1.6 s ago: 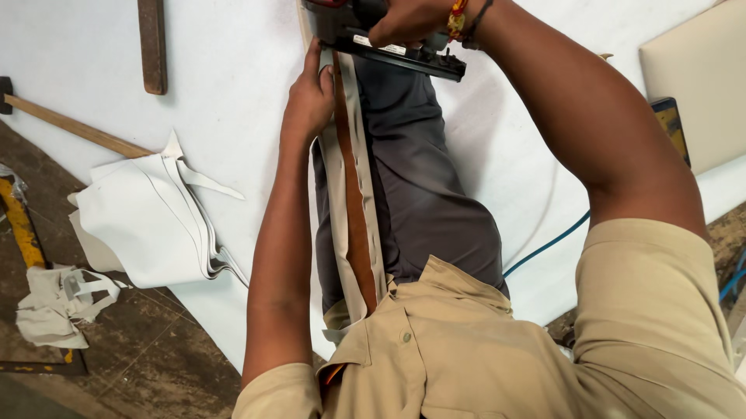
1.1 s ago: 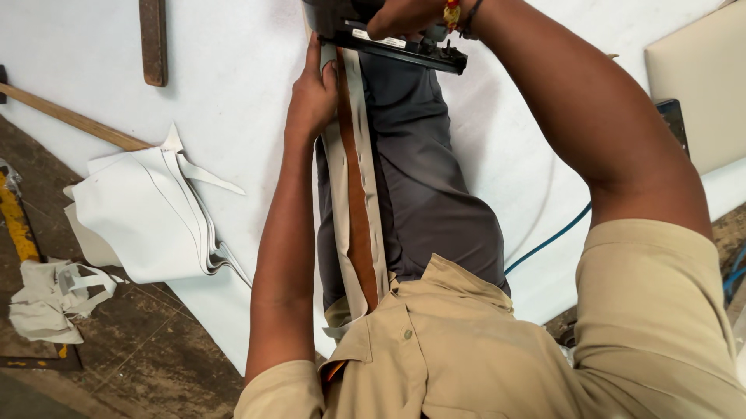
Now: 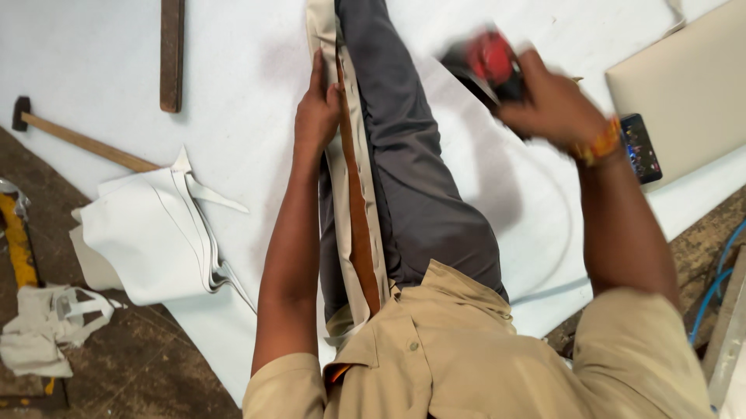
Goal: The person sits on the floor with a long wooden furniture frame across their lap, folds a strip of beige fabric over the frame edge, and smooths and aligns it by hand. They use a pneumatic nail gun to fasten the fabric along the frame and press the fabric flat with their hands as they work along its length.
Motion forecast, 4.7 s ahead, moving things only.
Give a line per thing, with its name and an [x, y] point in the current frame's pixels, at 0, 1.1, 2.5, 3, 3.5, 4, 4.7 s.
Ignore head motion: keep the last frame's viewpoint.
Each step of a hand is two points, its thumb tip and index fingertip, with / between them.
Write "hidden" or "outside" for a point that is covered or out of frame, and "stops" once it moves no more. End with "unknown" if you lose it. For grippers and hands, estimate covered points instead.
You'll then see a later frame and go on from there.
grey and red pneumatic nail gun: [492, 79] [524, 230] stops
long wooden frame wrapped in beige fabric: [347, 157] [345, 173] [321, 146] [349, 180] [349, 183] [352, 180] [345, 181]
left hand: [335, 89]/[316, 53] [349, 162]/[312, 109] [338, 153]/[316, 98] [350, 162]/[328, 96] [360, 162]/[323, 100] [377, 148]/[326, 86] [321, 91]/[321, 68]
right hand: [502, 113]/[512, 65] [384, 111]/[377, 101] [331, 65]/[327, 88] [345, 63]/[353, 91] [342, 73]/[345, 94] [351, 82]/[349, 103] [345, 83]/[348, 107]

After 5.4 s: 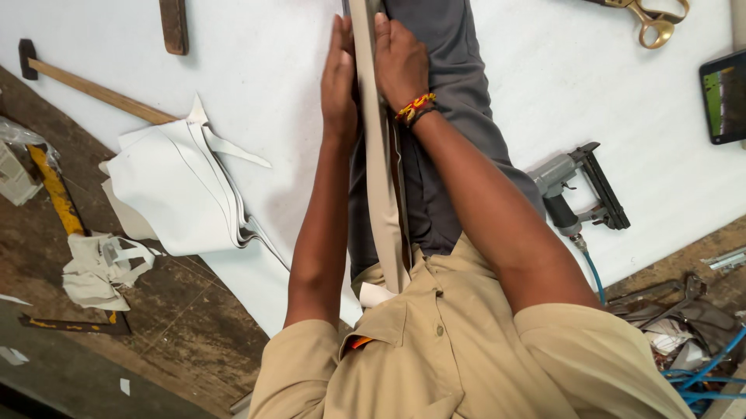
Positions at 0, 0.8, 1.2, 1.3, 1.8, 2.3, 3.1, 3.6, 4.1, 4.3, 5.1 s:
grey and red pneumatic nail gun: [577, 191] [577, 191] [577, 191] [577, 191] [571, 181] [572, 42] outside [395, 8] [414, 12] [492, 13] [566, 99]
left hand: [347, 56]/[339, 16] [355, 67]/[351, 13] [362, 62]/[351, 8] [362, 63]/[351, 9] [359, 64]/[351, 9] [359, 68]/[357, 14] [360, 68]/[358, 27] [366, 63]/[367, 52] [367, 63]/[372, 31] [367, 63]/[372, 18] [365, 52]/[327, 14]
right hand: [379, 7]/[381, 39] [359, 3]/[365, 30] [437, 50]/[444, 60] [539, 105]/[549, 117] [544, 216]/[562, 196] [584, 95]/[596, 21] [421, 3]/outside [426, 26]/outside [447, 30]/outside [520, 51]/outside [575, 105]/[577, 101]

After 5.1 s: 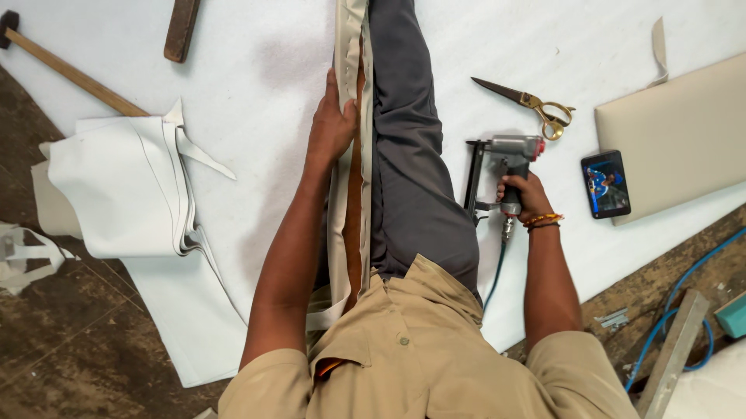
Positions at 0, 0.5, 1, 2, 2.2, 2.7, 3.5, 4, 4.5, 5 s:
grey and red pneumatic nail gun: [501, 169] [524, 168] [524, 168] [524, 168] [524, 168] [524, 168] [524, 168] [524, 168] [524, 168] [510, 175]
long wooden frame wrapped in beige fabric: [352, 161] [352, 166] [350, 164] [350, 155] [347, 159] [346, 157] [350, 154] [353, 152] [348, 172] [343, 173]
right hand: [507, 177]/[508, 175] [394, 107]/[399, 102] [349, 84]/[355, 84] [354, 81]/[350, 73] [340, 84]/[344, 76] [345, 84]/[341, 75] [351, 84]/[349, 78] [347, 75]/[353, 82] unknown

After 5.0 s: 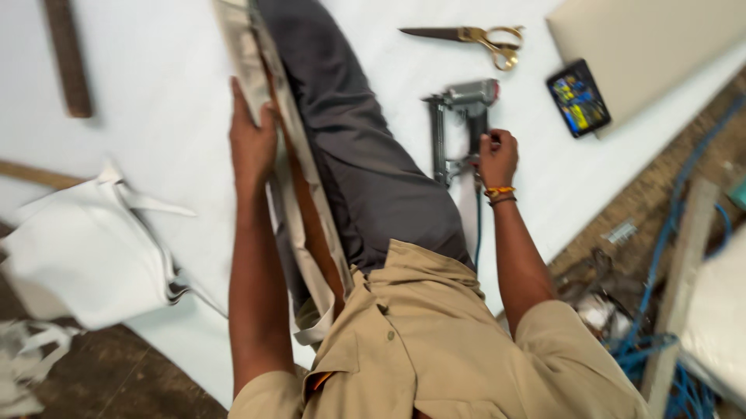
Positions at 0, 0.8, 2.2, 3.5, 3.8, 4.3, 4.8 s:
grey and red pneumatic nail gun: [462, 126] [476, 120] [486, 158] [514, 99] [524, 82] [538, 105] [544, 121]
long wooden frame wrapped in beige fabric: [294, 175] [214, 195] stops
left hand: [265, 106]/[229, 77] [177, 162]/[154, 148] [459, 256]/[463, 214] [441, 233]/[442, 223] [443, 230]/[435, 220] [446, 247]/[432, 241] [451, 259]/[438, 250]
right hand: [484, 132]/[492, 129] [471, 136]/[493, 117] [444, 144]/[446, 125] [453, 96]/[452, 89] [453, 73]/[445, 61] [519, 72]/[505, 48] [537, 73]/[520, 66]

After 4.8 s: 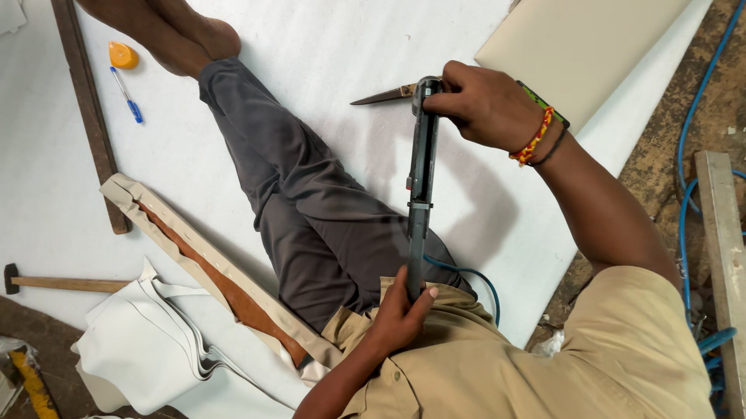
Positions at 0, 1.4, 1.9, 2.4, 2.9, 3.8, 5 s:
grey and red pneumatic nail gun: [424, 151] [431, 148] [427, 158] [436, 162] [443, 167] [435, 166] [424, 172]
left hand: [434, 289]/[423, 284] [436, 291]/[426, 281] [436, 299]/[425, 295] [444, 303]/[429, 295] [440, 307]/[426, 302] [440, 307]/[426, 301] [433, 307]/[423, 304]
right hand: [452, 109]/[431, 108] [457, 115]/[451, 100] [448, 140]/[417, 149] [438, 147]/[413, 147] [447, 147]/[417, 147] [437, 148]/[411, 148] [457, 125]/[436, 124]

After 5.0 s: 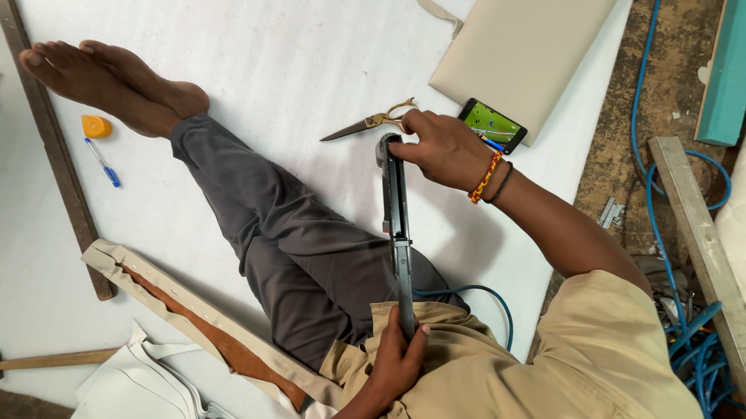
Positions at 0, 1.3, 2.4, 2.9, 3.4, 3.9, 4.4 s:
grey and red pneumatic nail gun: [395, 196] [407, 197] [416, 201] [410, 203] [402, 203] [391, 222] [385, 222]
left hand: [426, 327]/[416, 325] [431, 333]/[419, 333] [435, 340]/[423, 339] [431, 338]/[421, 336] [392, 295]/[393, 280] [346, 275]/[364, 259] [323, 288]/[340, 259]
right hand: [417, 148]/[397, 150] [437, 161]/[417, 151] [445, 162]/[453, 147] [426, 169]/[404, 183] [421, 166]/[394, 191] [413, 176]/[384, 202] [407, 178]/[378, 196]

